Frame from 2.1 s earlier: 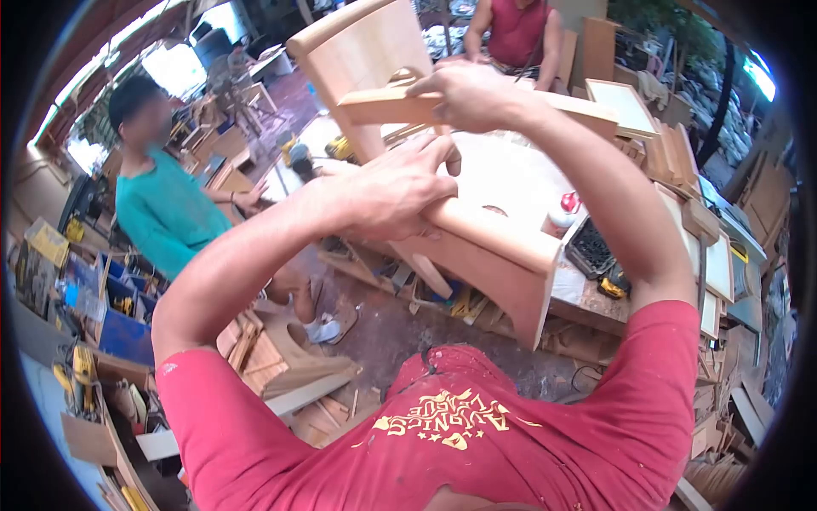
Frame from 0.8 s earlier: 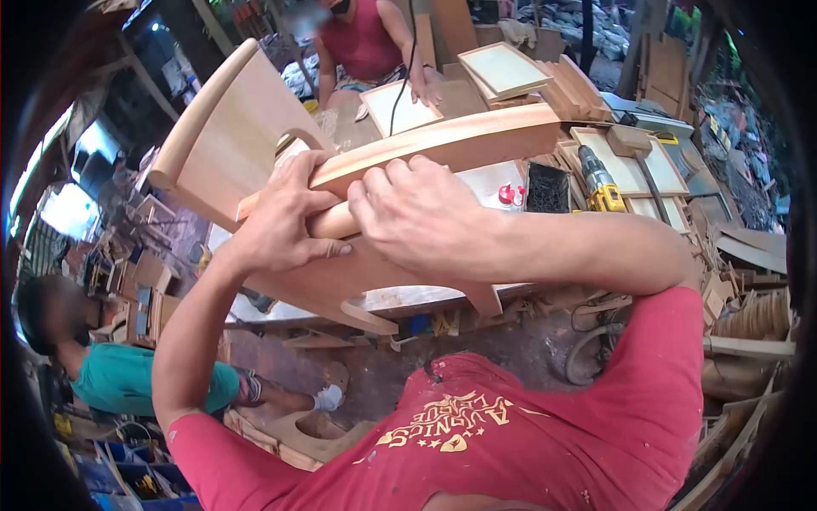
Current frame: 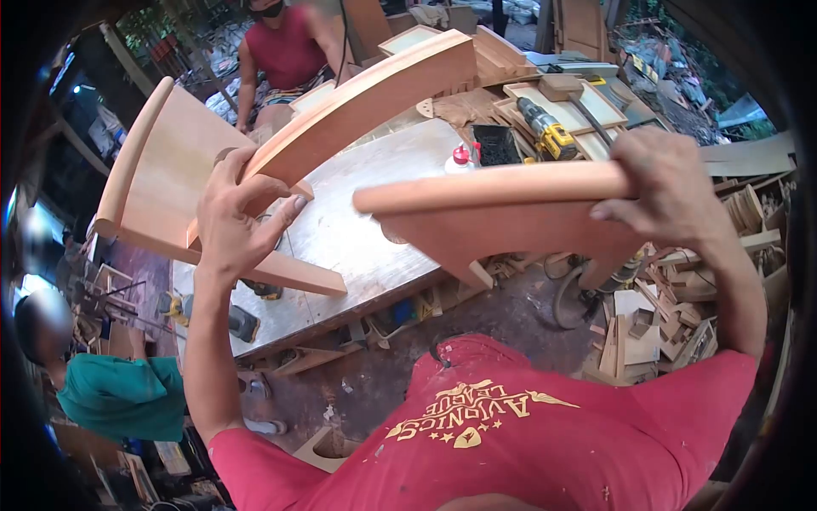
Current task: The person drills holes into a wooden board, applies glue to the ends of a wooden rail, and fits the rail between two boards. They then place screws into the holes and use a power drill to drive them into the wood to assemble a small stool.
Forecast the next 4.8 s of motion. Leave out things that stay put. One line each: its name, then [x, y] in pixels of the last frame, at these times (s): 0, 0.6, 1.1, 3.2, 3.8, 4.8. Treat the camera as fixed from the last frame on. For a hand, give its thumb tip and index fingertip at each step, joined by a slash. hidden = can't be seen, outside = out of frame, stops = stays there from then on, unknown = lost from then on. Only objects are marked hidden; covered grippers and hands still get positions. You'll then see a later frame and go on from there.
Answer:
wooden stool side panel with arch: [511, 224] [604, 140] [578, 56] [465, 52] [478, 60] [490, 47]
wooden rail: [332, 121] [322, 121] [327, 125] [394, 135] [415, 134] [388, 143]
wooden stool side panel with arch: [179, 179] [173, 183] [198, 157] stops
left hand: [298, 203]/[277, 194] [270, 181]/[244, 206] [290, 179]/[263, 193] [432, 138]/[403, 101] [444, 142]/[429, 104] [528, 120]/[507, 102]
right hand: [608, 211]/[627, 162] [692, 103]/[711, 98] [663, 15]/[683, 20] [486, 10]/[496, 11] [495, 68]/[500, 56] [511, 70]/[516, 59]

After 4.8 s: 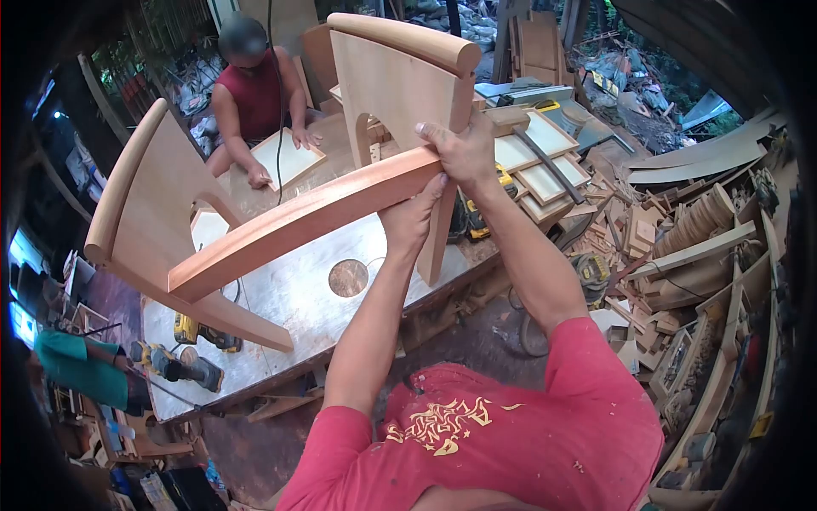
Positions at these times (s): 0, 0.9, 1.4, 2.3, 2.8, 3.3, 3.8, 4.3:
wooden stool side panel with arch: [402, 102] [400, 104] [406, 105] [420, 105] [425, 100] [415, 102] [447, 105] [508, 118]
wooden rail: [306, 215] [299, 218] [305, 215] [316, 210] [318, 208] [304, 217] [321, 200] [330, 195]
left hand: [443, 176]/[424, 158] [435, 172]/[415, 155] [438, 179]/[417, 156] [441, 177]/[423, 161] [442, 176]/[420, 158] [422, 176]/[410, 163] [397, 177]/[385, 159] [380, 185]/[356, 162]
right hand: [423, 126]/[432, 110] [413, 132]/[427, 113] [423, 144]/[432, 119] [447, 130]/[439, 115] [436, 146]/[437, 116] [430, 142]/[434, 135] [461, 130]/[467, 121] [529, 140]/[528, 138]

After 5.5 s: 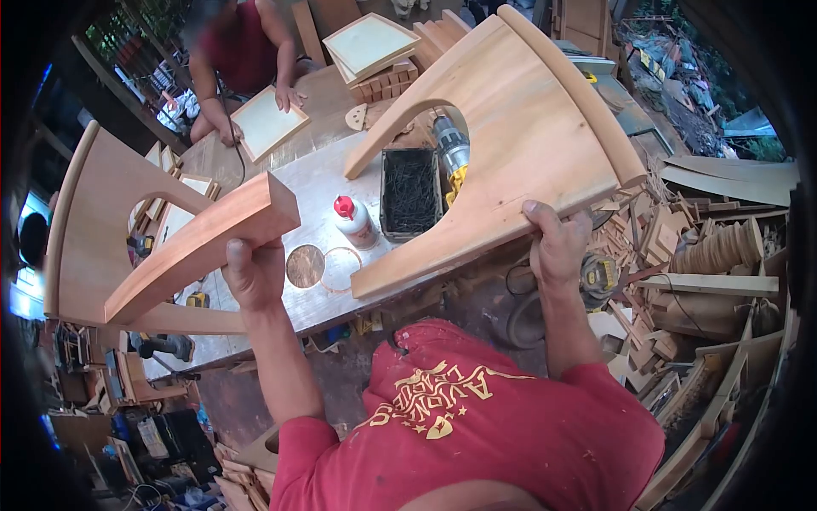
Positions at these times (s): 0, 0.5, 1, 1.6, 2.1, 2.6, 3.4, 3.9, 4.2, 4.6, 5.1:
wooden stool side panel with arch: [511, 147] [466, 171] [430, 173] [359, 196] [334, 197] [286, 157] [231, 168] [185, 175] [177, 171] [188, 175] [155, 228]
wooden rail: [211, 243] [206, 244] [200, 247] [189, 256] [189, 263] [151, 279] [151, 263] [145, 269] [144, 271] [117, 286] [159, 323]
left hand: [228, 250]/[226, 200] [243, 246]/[238, 196] [234, 243]/[241, 190] [218, 245]/[231, 193] [215, 264]/[232, 206] [121, 297]/[141, 248] [105, 302]/[125, 260] [106, 298]/[126, 262] [131, 312]/[152, 309] [174, 275]/[91, 192] [240, 351]/[89, 240]
right hand: [530, 202]/[538, 178] [493, 229]/[506, 199] [463, 227]/[486, 190] [375, 237]/[397, 207] [331, 248]/[353, 221] [301, 217]/[317, 186] [247, 227]/[265, 181] [220, 222]/[217, 162] [213, 231]/[209, 168] [225, 234]/[211, 171] [191, 283]/[178, 190]

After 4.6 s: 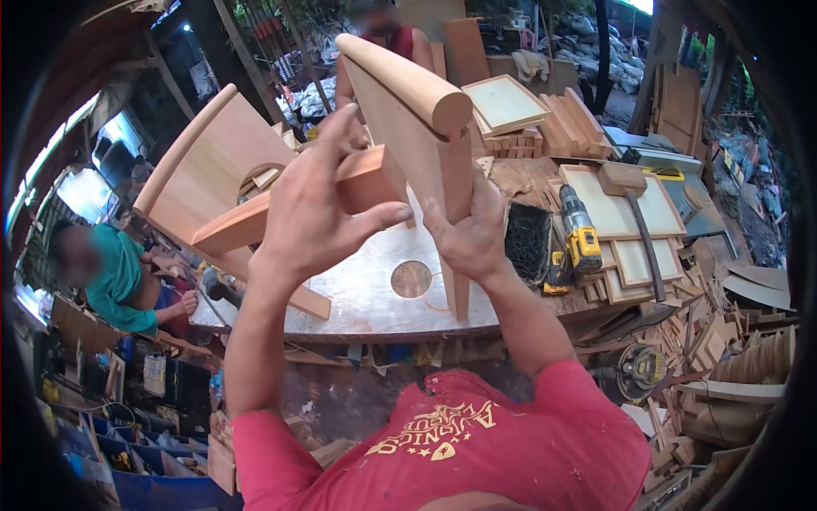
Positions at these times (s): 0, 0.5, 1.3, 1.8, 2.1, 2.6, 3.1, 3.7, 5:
wooden stool side panel with arch: [421, 147] [405, 167] [383, 173] [398, 185] [395, 186] [369, 201] [354, 214] stops
wooden rail: [306, 198] [352, 244] [337, 253] stops
glue bottle with red cap: [480, 250] [480, 250] [480, 250] [472, 255] [462, 251] [547, 183] [599, 169] [504, 126] [412, 162]
left hand: [392, 212]/[344, 106] [445, 287]/[353, 135] [341, 174]/[310, 126] [331, 177]/[301, 131] [338, 176]/[298, 130] [340, 185]/[313, 141] [336, 192]/[313, 147] [339, 199]/[312, 148] [337, 193]/[313, 146]
right hand: [432, 205]/[446, 153] [387, 229]/[424, 152] [414, 270]/[429, 214] [491, 251]/[464, 260] [479, 243]/[461, 241] [603, 176]/[543, 129] [727, 232]/[663, 60] [616, 132]/[537, 12] [486, 53]/[374, 8]

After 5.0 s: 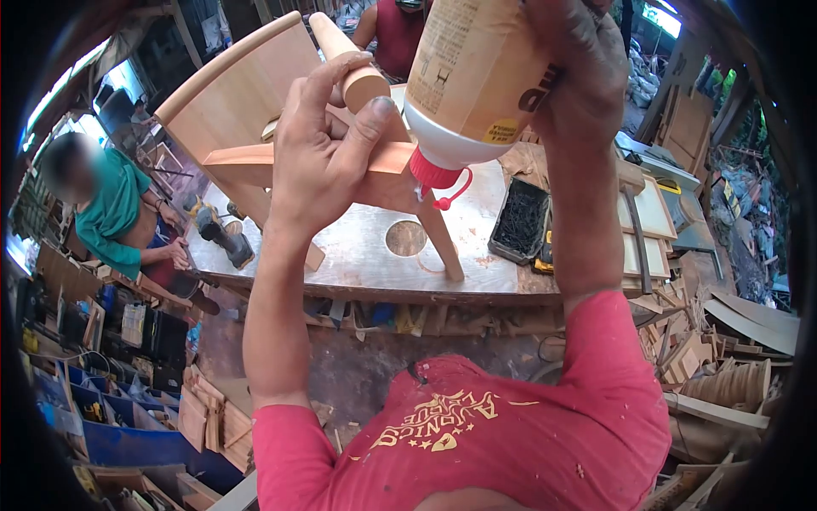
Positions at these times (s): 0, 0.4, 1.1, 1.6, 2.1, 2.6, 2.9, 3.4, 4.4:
wooden stool side panel with arch: [393, 128] [393, 125] [394, 129] [396, 126] [400, 124] [396, 118] [399, 120] [416, 125] [398, 107]
glue bottle with red cap: [475, 70] [478, 69] [494, 56] [490, 57] [501, 56] [505, 51] [502, 90] [514, 112] [410, 192]
left hand: [383, 104]/[366, 63] [383, 104]/[366, 63] [381, 107]/[363, 65] [382, 104]/[364, 68] [382, 100]/[364, 65] [383, 103]/[364, 64] [384, 102]/[363, 65] [379, 99]/[362, 57] [344, 111]/[280, 78]
right hand: outside outside outside outside outside outside [626, 36]/outside [562, 108]/[537, 87] [417, 195]/[397, 189]

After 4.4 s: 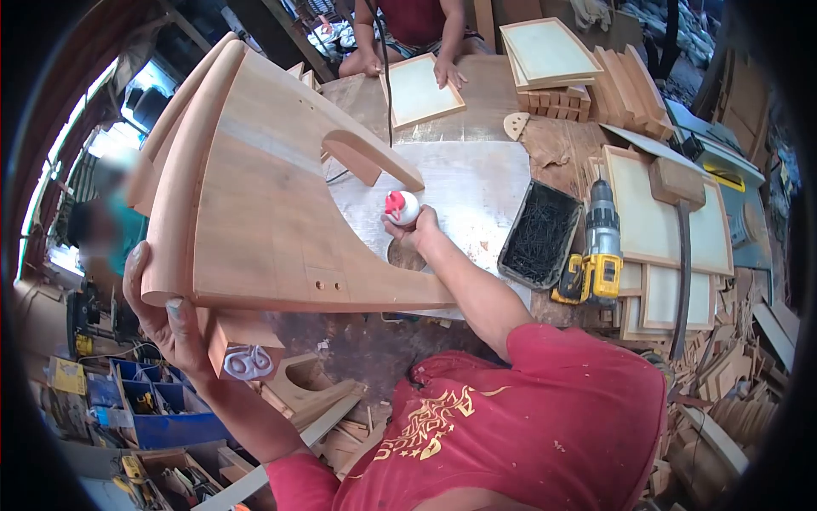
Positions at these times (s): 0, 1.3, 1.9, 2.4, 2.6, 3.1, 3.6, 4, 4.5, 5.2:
wooden stool side panel with arch: [274, 198] [260, 198] [291, 208] [421, 150] [434, 172] [524, 157] [531, 135] [548, 134] [540, 140] [531, 139]
wooden rail: [240, 339] [240, 339] [240, 339] [202, 299] [217, 299] [259, 271] [279, 253] [308, 245] [302, 228] [298, 252]
glue bottle with red cap: [402, 208] [351, 192] hidden hidden hidden hidden hidden [265, 285] hidden hidden
left hand: [166, 303]/[134, 245] [179, 299]/[144, 241] [176, 300]/[157, 225] [273, 370]/[223, 278] [285, 368]/[249, 288] [355, 335]/[329, 260] [311, 300]/[306, 232] [293, 306]/[294, 245] [289, 281]/[273, 249] [291, 306]/[270, 254]
right hand: [417, 206]/[393, 201] [351, 211]/[363, 200] [342, 175]/[334, 183] [424, 182]/[394, 193] [410, 216]/[393, 211] [507, 179]/[475, 181] [525, 160]/[489, 157] [541, 168]/[502, 160] [536, 171]/[494, 166] [526, 168]/[482, 163]

